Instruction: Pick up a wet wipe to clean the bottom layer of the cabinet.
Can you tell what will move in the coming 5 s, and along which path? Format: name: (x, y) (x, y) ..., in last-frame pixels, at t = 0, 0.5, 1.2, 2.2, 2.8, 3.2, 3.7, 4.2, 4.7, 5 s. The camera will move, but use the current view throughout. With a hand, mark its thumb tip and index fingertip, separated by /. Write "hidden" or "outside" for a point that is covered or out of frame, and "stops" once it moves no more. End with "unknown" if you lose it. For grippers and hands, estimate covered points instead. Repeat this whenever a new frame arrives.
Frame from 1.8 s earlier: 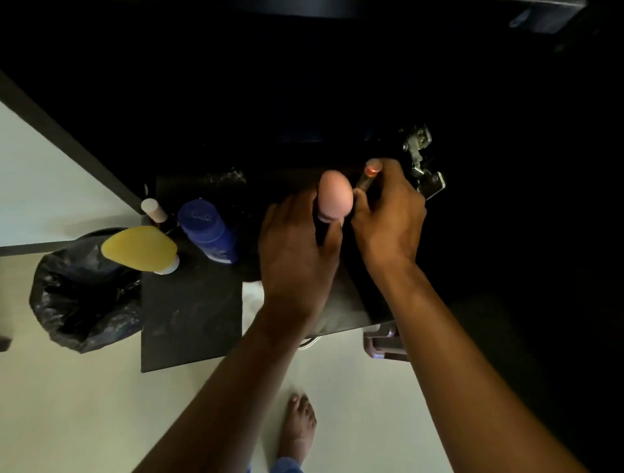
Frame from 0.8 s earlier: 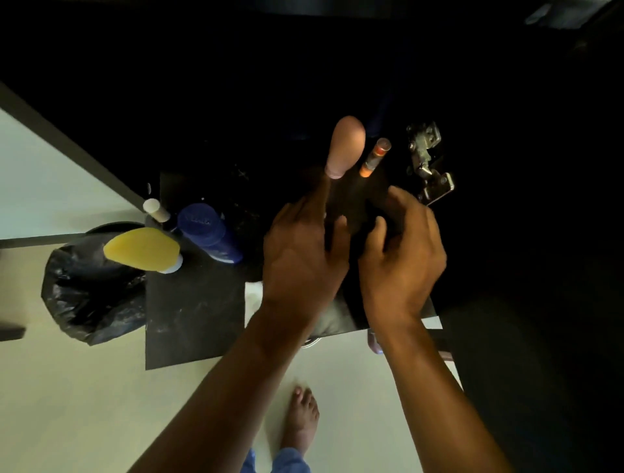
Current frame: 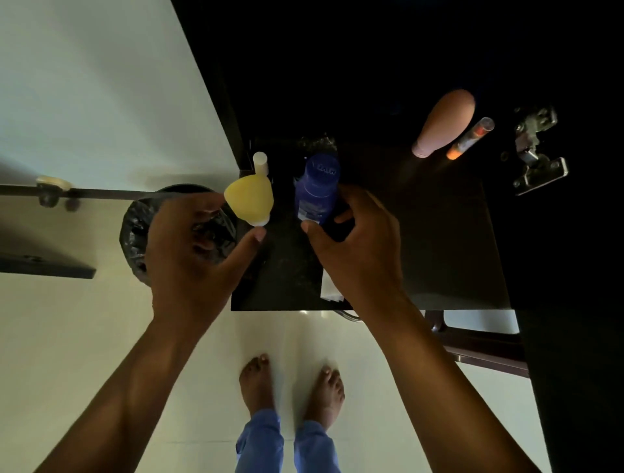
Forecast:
yellow squeeze bottle: (250, 199) (273, 195) (459, 152) (454, 157) stops
blue lotion bottle: (317, 188) (346, 182) (512, 152) (508, 157) stops
dark nail polish with white cap: (261, 169) (261, 169) (261, 169) (261, 169) (269, 172) (418, 194) (439, 200) stops
black-capped nail polish with blue label: hidden (307, 173) (307, 173) (307, 173) (315, 175) (467, 211) (483, 208) stops
white folded wet wipe: (331, 286) (331, 286) (331, 286) (331, 286) (331, 286) (331, 286) (331, 286) (346, 271) (450, 249) (367, 240)
left hand: (256, 230)/(220, 208) (293, 216)/(254, 215) (460, 167)/(435, 149) (264, 207)/(242, 188) (277, 175)/(271, 167) (422, 201)/(419, 187) (436, 209)/(435, 186) (304, 254)/(315, 236) (292, 271)/(297, 248) (288, 265)/(285, 238)
right hand: (306, 224)/(325, 195) (324, 216)/(341, 204) (468, 180)/(498, 171) (321, 191)/(341, 165) (306, 184)/(318, 163) (449, 213)/(478, 193) (465, 217)/(514, 190) (356, 298)/(348, 273) (430, 272)/(441, 247) (351, 272)/(358, 238)

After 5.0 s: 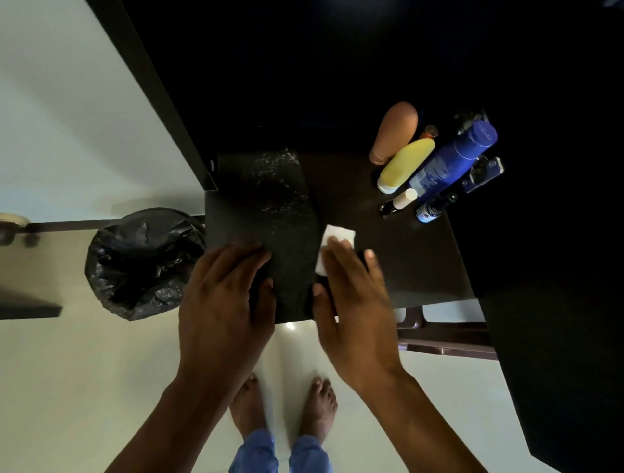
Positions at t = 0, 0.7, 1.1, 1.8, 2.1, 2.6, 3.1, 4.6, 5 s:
white folded wet wipe: (335, 249) (255, 176) (253, 142) (265, 170) (235, 142) (322, 174) (209, 208) (227, 247) (345, 265)
left hand: (261, 280)/(257, 254) (239, 272)/(239, 247) (245, 275)/(245, 249) (246, 275)/(249, 249) (251, 276)/(249, 248) (232, 274)/(226, 243) (181, 274)/(162, 235) (162, 304)/(178, 261) (167, 320)/(182, 274)
right hand: (323, 281)/(327, 247) (262, 204)/(255, 175) (251, 177)/(249, 151) (257, 200)/(258, 167) (240, 174)/(230, 144) (304, 206)/(318, 174) (209, 247)/(214, 221) (222, 296)/(220, 253) (335, 304)/(339, 266)

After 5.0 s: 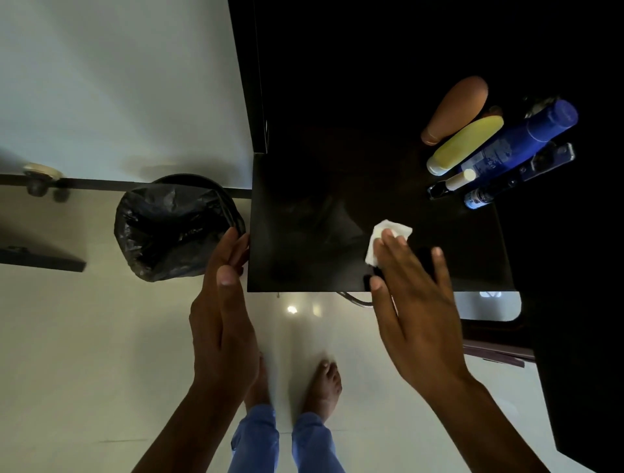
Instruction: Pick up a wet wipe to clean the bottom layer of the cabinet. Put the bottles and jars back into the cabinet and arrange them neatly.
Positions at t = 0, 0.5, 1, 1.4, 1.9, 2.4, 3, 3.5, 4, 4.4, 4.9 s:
white folded wet wipe: (388, 241) (328, 269) (381, 261) (326, 172) (297, 224) (448, 267) (295, 185) (315, 263) (176, 243) (173, 233) (173, 233)
left hand: (220, 270)/(229, 232) (225, 276)/(239, 237) (251, 280)/(245, 247) (266, 279)/(248, 245) (276, 283)/(252, 247) (293, 285)/(251, 246) (301, 279)/(266, 241) (269, 278)/(256, 242) (10, 303)/(33, 263) (22, 270)/(31, 242) (237, 215)/(234, 180)
right hand: (375, 278)/(380, 242) (328, 322)/(332, 274) (373, 302)/(386, 265) (324, 207)/(336, 179) (311, 266)/(317, 228) (442, 298)/(467, 269) (320, 219)/(326, 184) (318, 285)/(326, 264) (120, 226)/(109, 228) (134, 226)/(125, 212) (316, 223)/(309, 204)

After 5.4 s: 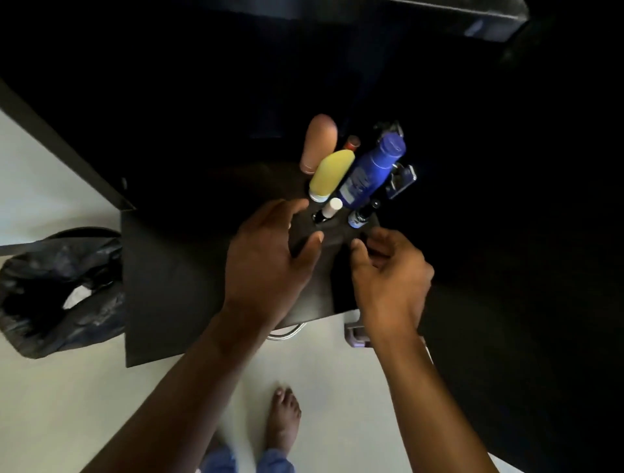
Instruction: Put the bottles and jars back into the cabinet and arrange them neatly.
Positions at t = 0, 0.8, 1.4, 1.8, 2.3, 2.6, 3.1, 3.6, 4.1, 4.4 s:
left hand: (318, 233)/(304, 205) (344, 217)/(320, 225) unknown
right hand: (358, 238)/(369, 227) (355, 215)/(368, 205) unknown

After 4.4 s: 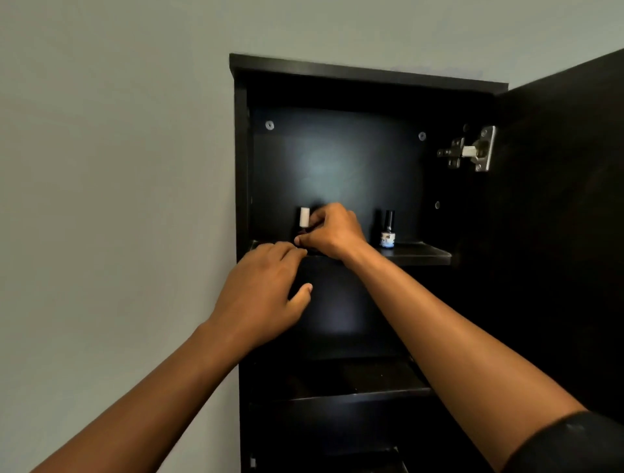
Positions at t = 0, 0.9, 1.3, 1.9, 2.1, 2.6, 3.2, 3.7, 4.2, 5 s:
yellow squeeze bottle: outside outside outside outside outside outside outside outside outside (382, 346)
blue lotion bottle: outside outside outside outside outside outside (346, 442) (343, 457) (342, 445) (342, 445)
left hand: (312, 282)/(306, 248) outside outside outside outside outside outside outside outside/(331, 466) (347, 401)/(342, 376)
right hand: (295, 241)/(307, 235) outside outside outside outside outside (334, 457)/(351, 460) (330, 472)/(347, 463) outside (366, 362)/(390, 340)

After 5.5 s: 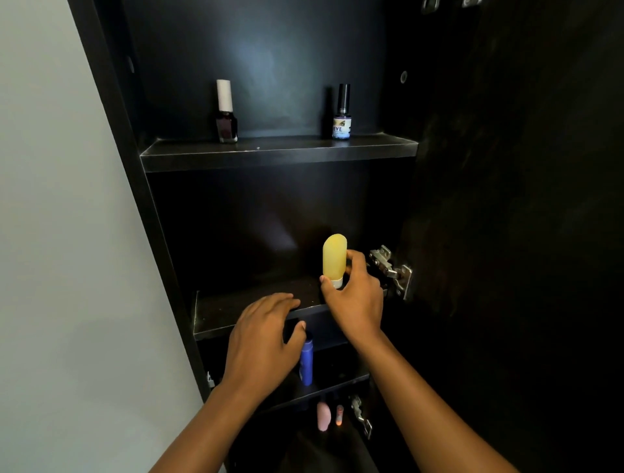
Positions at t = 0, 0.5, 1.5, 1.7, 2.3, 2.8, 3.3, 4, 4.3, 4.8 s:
pink squeeze bottle: (324, 415) (324, 415) (324, 415) (324, 415) (301, 422) (278, 438) (294, 440) (292, 299) (271, 258) (261, 266)
small orange lip balm tube: (339, 414) (339, 414) (339, 414) (339, 413) (316, 412) (297, 425) (294, 427) (287, 431) stops
left hand: (304, 321)/(297, 295) (305, 338)/(306, 313) (330, 433)/(312, 403) (332, 428)/(314, 401) (309, 432)/(294, 413) (288, 449)/(274, 431) (308, 465)/(287, 433) (274, 349)/(254, 298) (274, 335)/(264, 305) (262, 336)/(258, 310)
right hand: (323, 277)/(346, 253) (339, 284)/(364, 262) (343, 433)/(350, 405) (340, 426)/(341, 405) (316, 418)/(317, 405) (297, 425)/(301, 412) (303, 464)/(300, 443) (287, 325)/(295, 309) (267, 275)/(273, 266) (259, 286)/(268, 276)

